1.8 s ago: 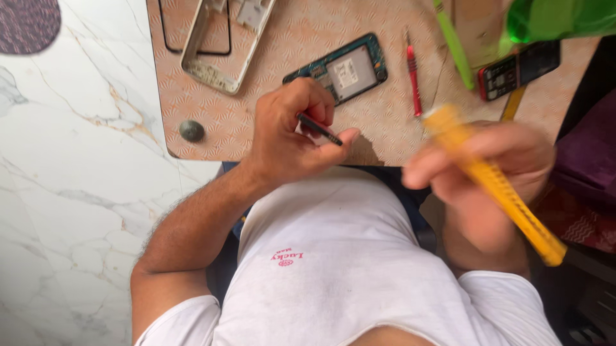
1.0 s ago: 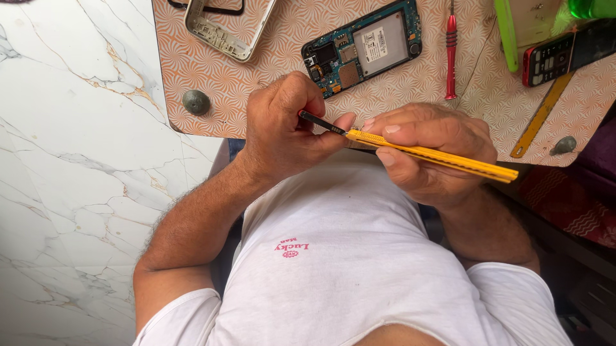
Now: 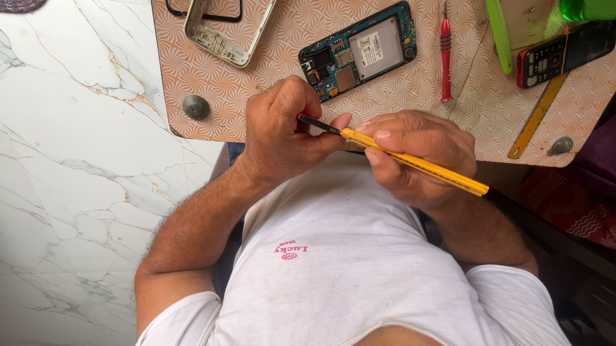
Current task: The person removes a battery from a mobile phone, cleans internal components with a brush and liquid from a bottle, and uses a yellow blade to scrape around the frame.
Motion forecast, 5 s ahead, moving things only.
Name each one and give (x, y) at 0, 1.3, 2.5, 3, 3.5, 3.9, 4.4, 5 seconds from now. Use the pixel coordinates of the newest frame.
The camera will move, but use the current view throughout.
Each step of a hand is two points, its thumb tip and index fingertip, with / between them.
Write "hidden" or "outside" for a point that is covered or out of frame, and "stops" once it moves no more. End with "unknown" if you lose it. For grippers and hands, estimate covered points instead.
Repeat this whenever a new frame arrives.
yellow utility knife: (414, 161) (414, 157) (431, 155) (409, 152) (410, 157) (415, 153) stops
right hand: (373, 148)/(386, 132) (370, 147)/(384, 136) (385, 138)/(401, 129) (367, 139)/(380, 129) (371, 139)/(382, 126) (373, 139)/(386, 129) stops

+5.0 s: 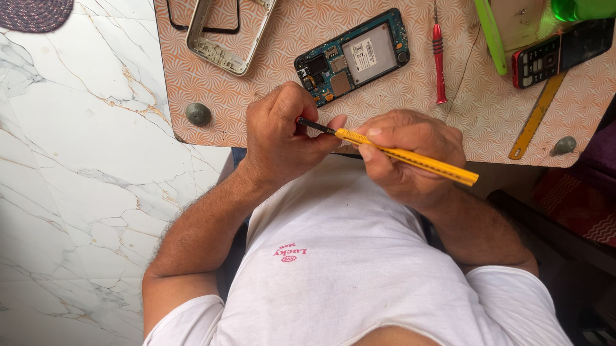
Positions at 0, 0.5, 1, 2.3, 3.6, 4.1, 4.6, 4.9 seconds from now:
yellow utility knife: (406, 157) (413, 157) (409, 158) (405, 162) (407, 163) (403, 169) (416, 168) (414, 167)
right hand: (365, 141)/(378, 134) (371, 142)/(382, 134) (366, 146)/(379, 136) (365, 155)/(379, 141) (365, 145)/(379, 138) (365, 154)/(378, 142) (372, 150)/(387, 139) (372, 150)/(387, 142)

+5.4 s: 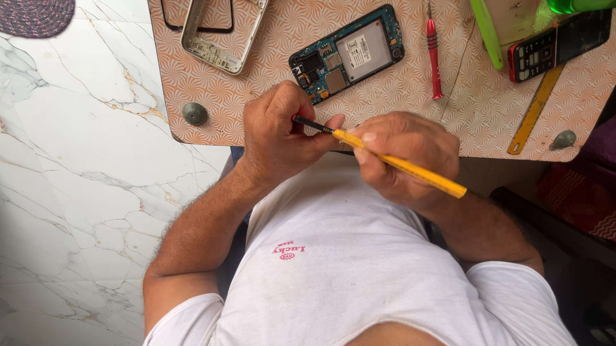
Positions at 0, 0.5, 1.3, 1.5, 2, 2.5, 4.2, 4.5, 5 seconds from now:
yellow utility knife: (399, 163) (398, 165) (396, 166) (437, 114) (339, 35) (368, 3) stops
black and red phone battery: (313, 124) (314, 125) (312, 126) (314, 127) (311, 128) hidden (323, 147) (323, 145) (320, 133)
green toothbrush: (484, 20) (484, 20) (484, 20) (484, 20) (484, 20) (484, 20) (484, 20) outside (500, 13)
left hand: (347, 120)/(303, 116) (346, 119)/(302, 117) (346, 120)/(302, 118) (342, 121)/(302, 118) (336, 124)/(299, 118) (330, 137)/(321, 120) (347, 144)/(313, 137) (352, 140)/(315, 133) (355, 135)/(312, 127)
right hand: (360, 146)/(371, 134) (358, 146)/(373, 136) (357, 153)/(372, 142) (388, 86)/(404, 77) outside (221, 172)/(149, 49) outside (501, 19)/(511, 13) (505, 11)/(520, 9)

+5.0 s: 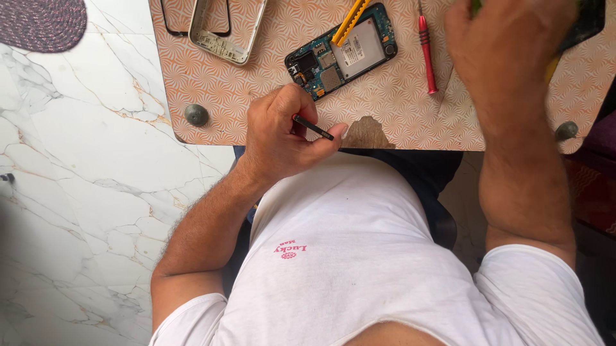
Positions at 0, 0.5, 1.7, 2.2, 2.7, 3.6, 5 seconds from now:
black and red phone battery: (313, 127) (305, 125) (318, 116) (320, 109) (325, 109) (342, 103) (342, 116)
green toothbrush: (475, 8) (386, 82) (380, 121) (385, 111) (401, 111) (376, 122) (410, 96)
left hand: (345, 127)/(305, 121) (338, 121)/(299, 117) (355, 102)/(314, 106) (355, 93)/(317, 102) (358, 94)/(320, 102) (364, 97)/(329, 112) (367, 114)/(367, 91)
right hand: (479, 5)/(491, 1) (417, 93)/(415, 79) (395, 120)/(393, 116) (400, 119)/(399, 113) (409, 116)/(406, 112) (391, 127)/(394, 119) (410, 100)/(409, 101)

